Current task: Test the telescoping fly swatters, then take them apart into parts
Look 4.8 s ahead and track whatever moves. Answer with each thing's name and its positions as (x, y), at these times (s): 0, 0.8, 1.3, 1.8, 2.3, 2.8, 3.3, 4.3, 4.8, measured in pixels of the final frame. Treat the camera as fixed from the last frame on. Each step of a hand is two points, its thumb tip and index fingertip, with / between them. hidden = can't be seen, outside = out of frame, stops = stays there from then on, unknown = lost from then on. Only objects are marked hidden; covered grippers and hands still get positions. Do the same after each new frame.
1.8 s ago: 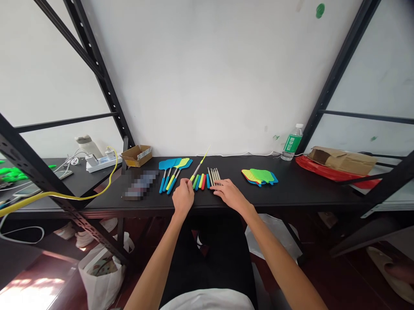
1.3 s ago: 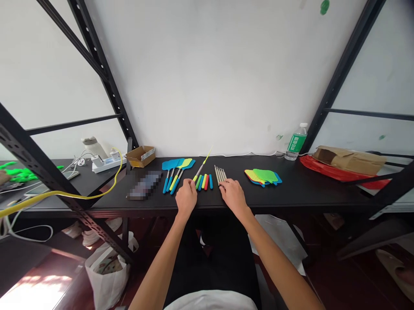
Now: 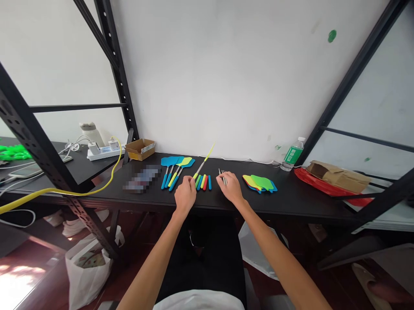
yellow fly swatter head: (210, 152) (273, 158) (298, 153) (260, 155) (249, 158) (278, 167) (265, 180) stops
yellow handle grip: (195, 177) (249, 203) (202, 181) (199, 181) stops
telescoping metal rod: (201, 167) (258, 182) (272, 192) (246, 191) (241, 207) (234, 201) (229, 183) hidden hidden
bunch of metal rods: (224, 176) (243, 182) stops
left hand: (194, 180)/(194, 181) (251, 199)/(249, 214) (205, 190)/(206, 191) (210, 179)/(209, 177) (248, 177)/(246, 187) (239, 179)/(239, 186) (232, 170)/(228, 168) (182, 182)/(174, 183) (181, 183)/(175, 187)
right hand: (218, 178)/(217, 180) (260, 165)/(259, 169) (285, 164)/(284, 168) (253, 166)/(251, 169) (247, 166)/(240, 171) (280, 172)/(280, 179) (267, 183)/(273, 181) (251, 181)/(250, 180) (244, 182)/(242, 182)

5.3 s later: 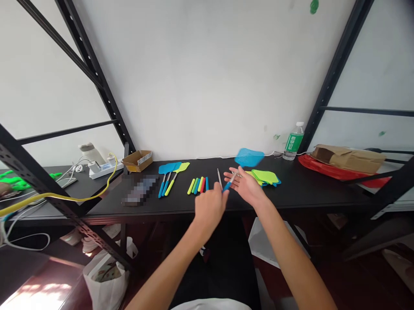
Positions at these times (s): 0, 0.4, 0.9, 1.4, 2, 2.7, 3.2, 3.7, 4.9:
blue fly swatter head: (249, 158) (271, 158) (299, 154) (274, 151) (245, 147) (240, 155) (275, 171) (267, 171) (273, 174)
blue handle grip: (227, 187) (245, 197) (248, 210) (186, 183) (186, 188) stops
telescoping metal rod: (234, 176) (255, 180) (271, 183) (261, 183) (239, 188) (233, 209) (223, 200) hidden (218, 183)
bunch of metal rods: (240, 179) (241, 180) (241, 180) (241, 180) (241, 180) (241, 180) (241, 180) (241, 180) (228, 179)
left hand: (226, 192)/(219, 193) (246, 204)/(238, 214) (240, 210)/(240, 235) (185, 185)/(183, 189) (238, 181)/(239, 181) (243, 174)/(241, 189) (233, 176)/(234, 185) unknown
right hand: (238, 167)/(233, 170) (256, 162)/(255, 167) (286, 155)/(279, 160) (266, 161)/(264, 163) (244, 161)/(237, 164) (240, 162)/(234, 170) (276, 167)/(280, 174) (264, 177)/(265, 178) (230, 190)/(230, 184)

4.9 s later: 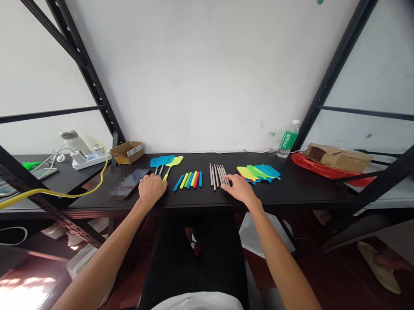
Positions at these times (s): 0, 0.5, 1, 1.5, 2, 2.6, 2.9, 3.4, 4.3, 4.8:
yellow fly swatter head: (177, 160) (194, 145) (226, 150) (228, 152) (221, 147) (222, 149) (219, 148) (219, 149) (223, 148) (220, 147)
yellow handle grip: (165, 178) (185, 173) (215, 176) (218, 178) (213, 176) stops
telescoping metal rod: (169, 171) (189, 160) (219, 165) (222, 167) (217, 165) stops
left hand: (164, 181)/(160, 185) (182, 175)/(180, 180) (214, 180)/(212, 184) (218, 183)/(217, 187) (212, 181)/(214, 186) stops
right hand: (223, 185)/(224, 180) (226, 181)/(227, 176) (225, 184)/(225, 177) (225, 186)/(222, 179) (215, 188)/(212, 182) (220, 194)/(215, 178) (216, 196)/(212, 180) (213, 193)/(212, 182) (215, 193)/(212, 185) (214, 196)/(212, 181)

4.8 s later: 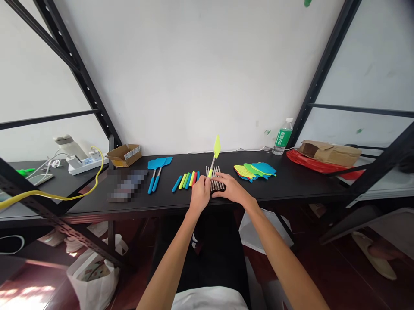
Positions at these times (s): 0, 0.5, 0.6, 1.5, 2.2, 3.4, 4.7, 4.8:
yellow fly swatter head: (217, 146) (216, 147) (217, 147) (217, 147) (217, 147) (216, 141) (259, 143) (258, 144)
yellow handle grip: (210, 175) (209, 175) (210, 174) (209, 175) (210, 175) (209, 174) (242, 192) (243, 194)
telescoping metal rod: (213, 164) (212, 164) (212, 164) (213, 164) (213, 163) (212, 161) (248, 170) (248, 170)
left hand: (209, 178)/(210, 185) (209, 178)/(210, 185) (208, 178)/(210, 184) (209, 178)/(211, 183) (209, 178)/(211, 184) (210, 179)/(212, 183) (238, 193)/(238, 218) (237, 194)/(237, 220)
right hand: (212, 195)/(211, 180) (213, 191)/(212, 179) (215, 191)/(212, 178) (217, 184)/(215, 175) (222, 177)/(221, 171) (228, 168)/(226, 166) (249, 153)/(254, 159) (249, 153)/(254, 158)

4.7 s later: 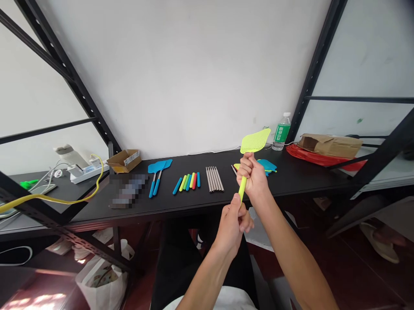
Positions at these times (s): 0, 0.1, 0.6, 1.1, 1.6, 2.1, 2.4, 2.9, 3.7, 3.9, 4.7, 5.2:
yellow fly swatter head: (255, 141) (254, 142) (270, 138) (252, 141) (227, 142) (230, 147) (229, 146) (227, 146) (258, 145) (264, 143) (251, 162) (251, 162)
yellow handle grip: (241, 191) (242, 194) (184, 184) (178, 184) stops
telescoping metal rod: (246, 169) (246, 169) (258, 178) (248, 180) (229, 190) (224, 201) (222, 204) (222, 217) (227, 232) (221, 239) (199, 215) (203, 226)
left hand: (237, 192)/(238, 218) (236, 194)/(237, 220) (187, 190)/(185, 207) (173, 186)/(172, 189) (229, 170)/(231, 172) (231, 167)/(229, 180) (231, 168)/(230, 178) (229, 172)/(232, 184) (234, 194)/(235, 210) (226, 202)/(231, 210) (192, 185)/(197, 195) (191, 192)/(198, 205)
right hand: (247, 151)/(251, 157) (246, 151)/(251, 156) (266, 149)/(267, 150) (249, 151)/(246, 154) (228, 159)/(220, 160) (229, 156)/(220, 163) (230, 155)/(219, 163) (230, 157)/(221, 165) (258, 155)/(249, 156) (266, 144)/(259, 151) (201, 232)/(207, 245) (205, 236)/(213, 256)

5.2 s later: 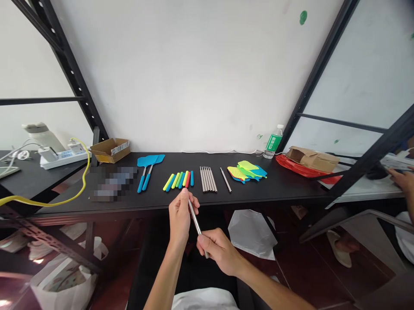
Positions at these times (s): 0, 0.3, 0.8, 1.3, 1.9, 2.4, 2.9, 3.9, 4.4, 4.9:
telescoping metal rod: (197, 226) (199, 223) (192, 228) (190, 225) (196, 215) (220, 181) (217, 183) hidden hidden hidden
blue fly swatter: (149, 172) (149, 172) (149, 172) (149, 172) (149, 172) (149, 173) (154, 163) (170, 163) (217, 187) (240, 189)
bunch of metal rods: (208, 178) (208, 178) (208, 178) (208, 178) (208, 178) (208, 178) (208, 178) (221, 176) stops
left hand: (188, 190)/(193, 203) (186, 192)/(194, 204) (175, 192)/(186, 207) (168, 195)/(183, 208) (171, 190)/(184, 198) (151, 181)/(144, 181) (152, 177)/(148, 182) (163, 185)/(162, 192) (199, 207)/(195, 207) (211, 218)/(199, 217)
right hand: (199, 236)/(204, 257) (203, 231)/(210, 254) (200, 241)/(218, 256) (200, 241)/(218, 255) (209, 223)/(218, 238) (223, 185)/(225, 181) (225, 184)/(224, 181) (224, 181)/(224, 180) (218, 171)/(213, 174) (241, 168)/(239, 176)

